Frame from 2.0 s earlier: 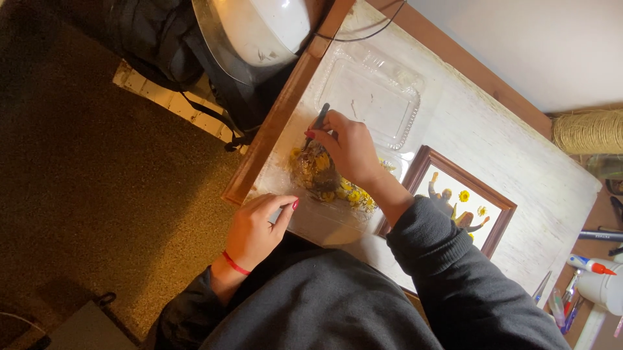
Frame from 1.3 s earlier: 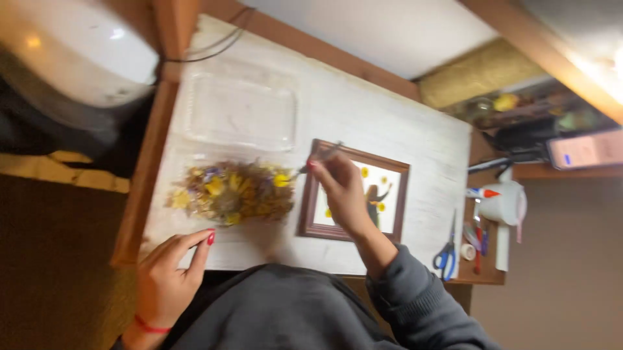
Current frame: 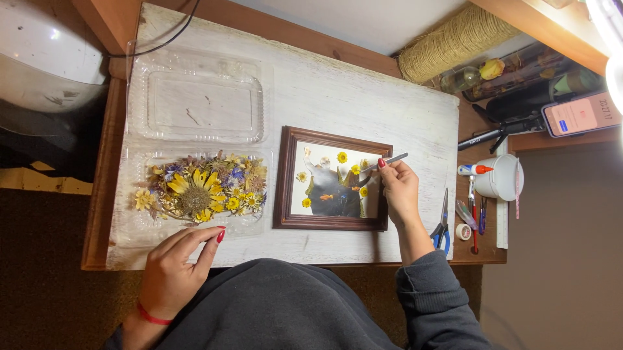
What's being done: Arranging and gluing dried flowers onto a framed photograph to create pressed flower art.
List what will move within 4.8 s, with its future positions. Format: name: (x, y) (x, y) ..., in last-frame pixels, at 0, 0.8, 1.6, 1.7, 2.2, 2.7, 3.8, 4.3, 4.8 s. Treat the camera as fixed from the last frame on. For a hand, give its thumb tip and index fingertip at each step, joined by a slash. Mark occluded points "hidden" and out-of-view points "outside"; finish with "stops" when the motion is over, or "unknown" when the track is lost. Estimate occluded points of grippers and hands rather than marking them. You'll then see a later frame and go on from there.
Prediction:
dark metal tweezers: (386, 162) (344, 136) (343, 138) (344, 138) (347, 137) (415, 133) (323, 146) (260, 170) (273, 170)
small bright yellow dried flower: (356, 169) (316, 152) stops
left hand: (217, 240)/(218, 228) (213, 243)/(213, 231) (214, 242)/(213, 231) (214, 242)/(214, 230) (213, 242)/(213, 230) (201, 238)/(201, 227) (179, 241)/(177, 236) stops
right hand: (381, 163)/(379, 170) (341, 138)/(341, 140) (338, 139)/(340, 141) (338, 139)/(340, 142) (341, 139)/(343, 143) (415, 130)/(414, 139) (321, 150)/(321, 148) (255, 182)/(267, 180) (271, 180)/(280, 179)

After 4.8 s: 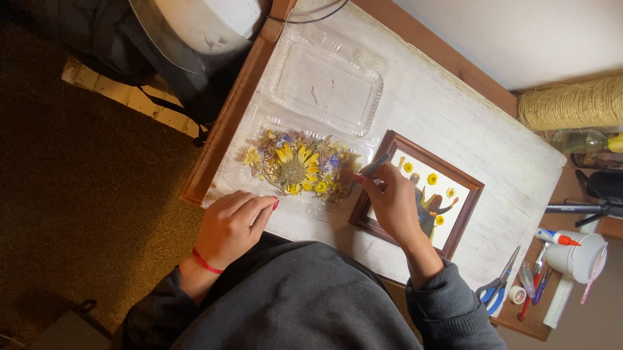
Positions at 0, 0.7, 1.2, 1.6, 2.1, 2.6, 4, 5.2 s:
dark metal tweezers: (368, 169) (362, 169) (360, 170) (360, 170) (366, 174) (398, 192) (484, 253) (402, 177)
small pale dried daisy: hidden hidden hidden hidden (334, 191) (362, 204) (457, 239) (444, 236)
left hand: (272, 206)/(272, 201) (279, 208)/(279, 202) (281, 208)/(280, 202) (281, 209)/(282, 203) (285, 209)/(285, 202) (308, 210)/(309, 205) (422, 256)/(426, 252) (309, 238)/(312, 230)
right hand: (363, 178)/(371, 180) (359, 178)/(360, 173) (355, 180)/(357, 176) (359, 179)/(362, 178) (361, 181)/(363, 178) (394, 197)/(392, 198) (478, 250)/(477, 251) (391, 184)/(396, 182)

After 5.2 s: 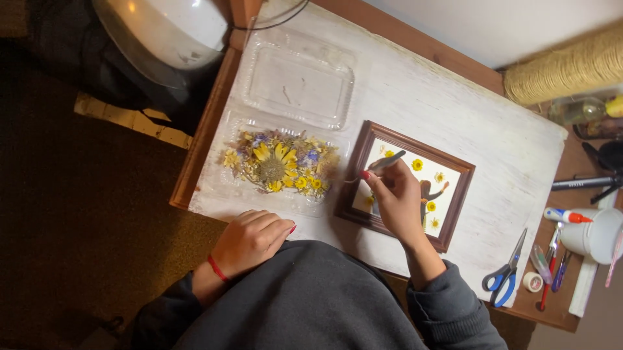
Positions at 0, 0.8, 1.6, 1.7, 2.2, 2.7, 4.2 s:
dark metal tweezers: (377, 166) (339, 133) (335, 155) (335, 152) (333, 145) (307, 143) (292, 143)
left hand: (288, 232)/(289, 225) (266, 225)/(266, 219) (226, 194)/(224, 189) (226, 194)/(224, 189) (225, 170)/(222, 166) (251, 183)/(246, 183) (251, 185)/(248, 181)
right hand: (367, 174)/(372, 171) (332, 140)/(339, 137) (325, 163)/(334, 162) (325, 161)/(333, 158) (323, 153)/(328, 148) (298, 151)/(309, 149) (285, 153)/(292, 149)

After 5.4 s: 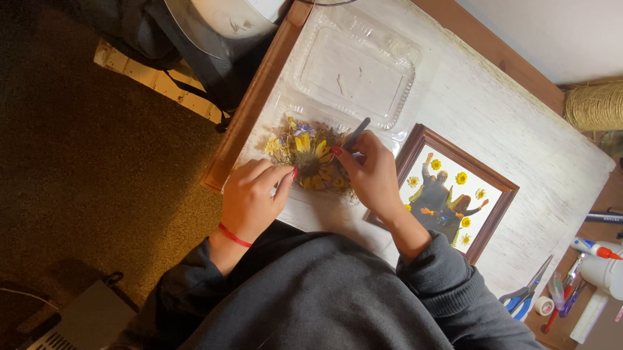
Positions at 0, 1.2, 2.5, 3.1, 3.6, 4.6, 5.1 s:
dark metal tweezers: (349, 141) (428, 80) (345, 139) (406, 176) (451, 212) (475, 227) (508, 233)
large pressed yellow sunflower: (311, 160) (374, 82) (379, 86) stops
small narrow olive dried leaf: hidden hidden hidden (358, 198) (411, 227) (450, 214) (477, 216)
left hand: (293, 175)/(290, 170) (251, 158)/(247, 154) (261, 157)/(258, 152) (341, 186)/(357, 190) (399, 220)/(407, 229) (438, 220)/(435, 216) (432, 214)/(430, 215)
right hand: (339, 151)/(349, 151) (415, 82)/(422, 85) (334, 150)/(340, 148) (396, 182)/(398, 176) (444, 215)/(446, 210) (469, 227)/(468, 224) (501, 227)/(503, 228)

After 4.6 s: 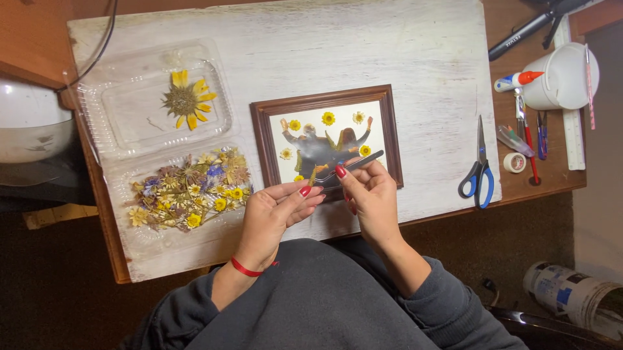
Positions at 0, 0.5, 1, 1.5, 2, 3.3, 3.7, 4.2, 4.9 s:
dark metal tweezers: (350, 167) (412, 137) (403, 132) (402, 129) (402, 128) (405, 125) (405, 125) (405, 125) (410, 124)
small narrow olive dried leaf: (316, 173) (370, 142) stops
left hand: (301, 190)/(310, 182) (292, 189)/(306, 184) (287, 190)/(302, 186) (284, 192)/(300, 188) (282, 194)/(298, 190) (282, 195)/(296, 192) (348, 185)/(349, 166) (370, 187)/(372, 150) (374, 189)/(374, 148)
right hand: (341, 172)/(345, 168) (400, 137)/(405, 135) (393, 133)/(398, 132) (391, 130)/(396, 132) (391, 130)/(396, 130) (394, 129)/(399, 128) (394, 128)/(399, 126) (395, 128)/(398, 128) (399, 126)/(405, 124)

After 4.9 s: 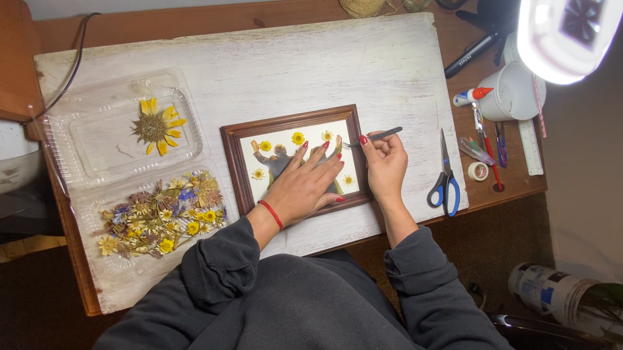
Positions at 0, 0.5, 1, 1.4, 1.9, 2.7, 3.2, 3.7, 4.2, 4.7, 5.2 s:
dark metal tweezers: (374, 137) (373, 137) (370, 136) (370, 136) (370, 135) (382, 135) (420, 164) (414, 183) (377, 152) (379, 132) (383, 126)
left hand: (343, 201)/(341, 161) (339, 206)/(337, 165) (339, 206)/(336, 166) (341, 204)/(338, 164) (342, 204)/(338, 163) (334, 213)/(331, 167) (235, 262)/(231, 256) (141, 276)/(134, 274) (73, 289)/(64, 284) (79, 282)/(70, 279) (83, 283)/(73, 277)
right hand: (364, 140)/(369, 138) (363, 138)/(368, 137) (361, 138)/(366, 137) (360, 138)/(365, 137) (361, 137)/(366, 136) (371, 136)/(377, 134) (411, 165)/(413, 162) (412, 180)/(406, 181) (366, 152)/(365, 151) (371, 133)/(370, 136) (377, 125)/(377, 131)

